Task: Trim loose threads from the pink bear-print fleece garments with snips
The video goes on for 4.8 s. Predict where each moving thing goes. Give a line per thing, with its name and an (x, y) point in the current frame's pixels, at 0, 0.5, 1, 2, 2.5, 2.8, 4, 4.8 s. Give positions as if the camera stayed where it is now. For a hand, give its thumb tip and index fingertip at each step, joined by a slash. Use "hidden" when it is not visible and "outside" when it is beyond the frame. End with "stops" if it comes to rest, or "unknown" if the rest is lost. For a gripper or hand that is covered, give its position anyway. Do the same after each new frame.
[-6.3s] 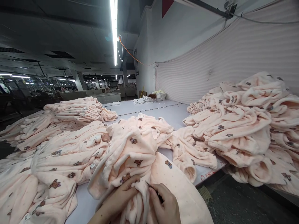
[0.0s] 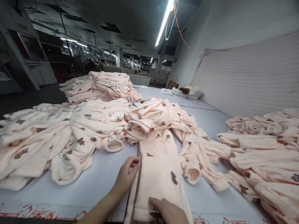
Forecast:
black thread snips: hidden (180, 216) (171, 211) (182, 204) (185, 208) outside (188, 216) (189, 215)
bunch of pink bear-print fleece pants: (155, 152) (150, 163) (153, 157) (162, 156) (162, 161) (159, 161) stops
left hand: (138, 164)/(141, 162) (147, 210)/(151, 210) (148, 208)/(149, 200) (164, 196)/(173, 200) (167, 198)/(175, 203) (156, 189)/(160, 185) (162, 223)/(165, 220) outside/(164, 222)

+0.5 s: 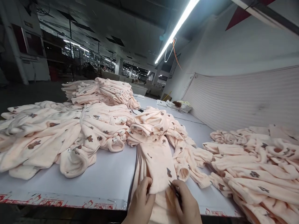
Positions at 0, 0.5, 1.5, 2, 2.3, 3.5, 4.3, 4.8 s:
black thread snips: (176, 192) (169, 190) (177, 185) (179, 186) (169, 204) (181, 195) (182, 192) (180, 185)
bunch of pink bear-print fleece pants: (153, 156) (156, 152) (164, 150) (163, 153) stops
left hand: (152, 190)/(155, 189) (152, 189)/(153, 183) (167, 173)/(172, 178) (168, 177)/(173, 181) (159, 172)/(161, 171) (162, 201)/(164, 198) (161, 201)/(164, 198) (166, 181)/(170, 190)
right hand: (171, 189)/(169, 186) (165, 193)/(163, 184) (174, 186)/(169, 181) (175, 188)/(171, 184) (168, 200)/(166, 203) (181, 198)/(176, 188) (181, 193)/(176, 192) (179, 184)/(177, 183)

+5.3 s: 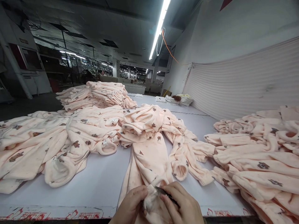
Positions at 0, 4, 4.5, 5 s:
black thread snips: (166, 195) (161, 196) (159, 199) (164, 193)
left hand: (151, 190)/(155, 199) (145, 196)/(145, 189) (146, 196)/(146, 189) (147, 183)/(155, 189)
right hand: (164, 193)/(160, 189) (160, 200)/(154, 193) (157, 204)/(154, 187) (160, 196)/(158, 185)

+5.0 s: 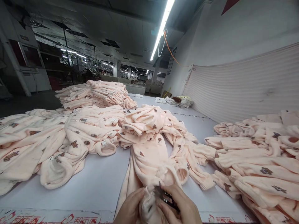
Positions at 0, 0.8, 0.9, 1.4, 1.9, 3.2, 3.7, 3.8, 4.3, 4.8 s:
black thread snips: (166, 198) (174, 192) (172, 201) (166, 186) (159, 194) (159, 185) (166, 185) (160, 190) (151, 219) (163, 189)
left hand: (148, 187)/(156, 193) (156, 178)/(165, 184) (154, 171)/(165, 176) (142, 207)/(142, 204) (141, 201)/(145, 196) (144, 177)/(153, 178) (145, 180)/(155, 179) (146, 180)/(156, 178) (152, 172)/(161, 176) (141, 209)/(138, 209)
right hand: (161, 200)/(159, 189) (169, 196)/(166, 189) (160, 205)/(158, 194) (162, 186)/(160, 189) (159, 197)/(155, 189) (159, 187)/(155, 183) (161, 186)/(158, 181) (160, 191)/(157, 181) (148, 221)/(145, 207) (159, 190)/(155, 187)

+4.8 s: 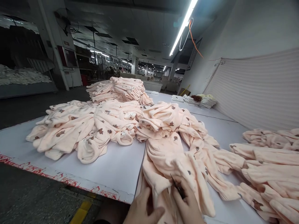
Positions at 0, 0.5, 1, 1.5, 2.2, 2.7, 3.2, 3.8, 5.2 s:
black thread snips: (178, 187) (174, 195) (178, 187) (177, 189) (170, 190) (180, 187) (154, 213) (176, 199) (179, 194)
left hand: (156, 199)/(152, 198) (157, 191)/(156, 190) (162, 189)/(165, 192) (158, 178)/(168, 177) (160, 178)/(171, 177) (162, 179)/(175, 181) (159, 168)/(164, 172) (158, 193)/(158, 192) (164, 180)/(174, 185)
right hand: (174, 187)/(170, 183) (171, 196)/(166, 190) (178, 190)/(174, 184) (173, 191)/(169, 184) (173, 194)/(169, 187) (181, 187)/(177, 182) (162, 215)/(157, 209) (182, 207)/(173, 197) (176, 193)/(173, 187)

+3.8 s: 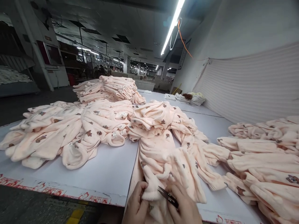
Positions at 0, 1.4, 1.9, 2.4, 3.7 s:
left hand: (149, 193)/(150, 192) (155, 179)/(165, 183) (150, 165)/(164, 174) (147, 215)/(143, 213) (148, 203)/(152, 200)
right hand: (173, 204)/(164, 195) (168, 190)/(164, 185) unknown

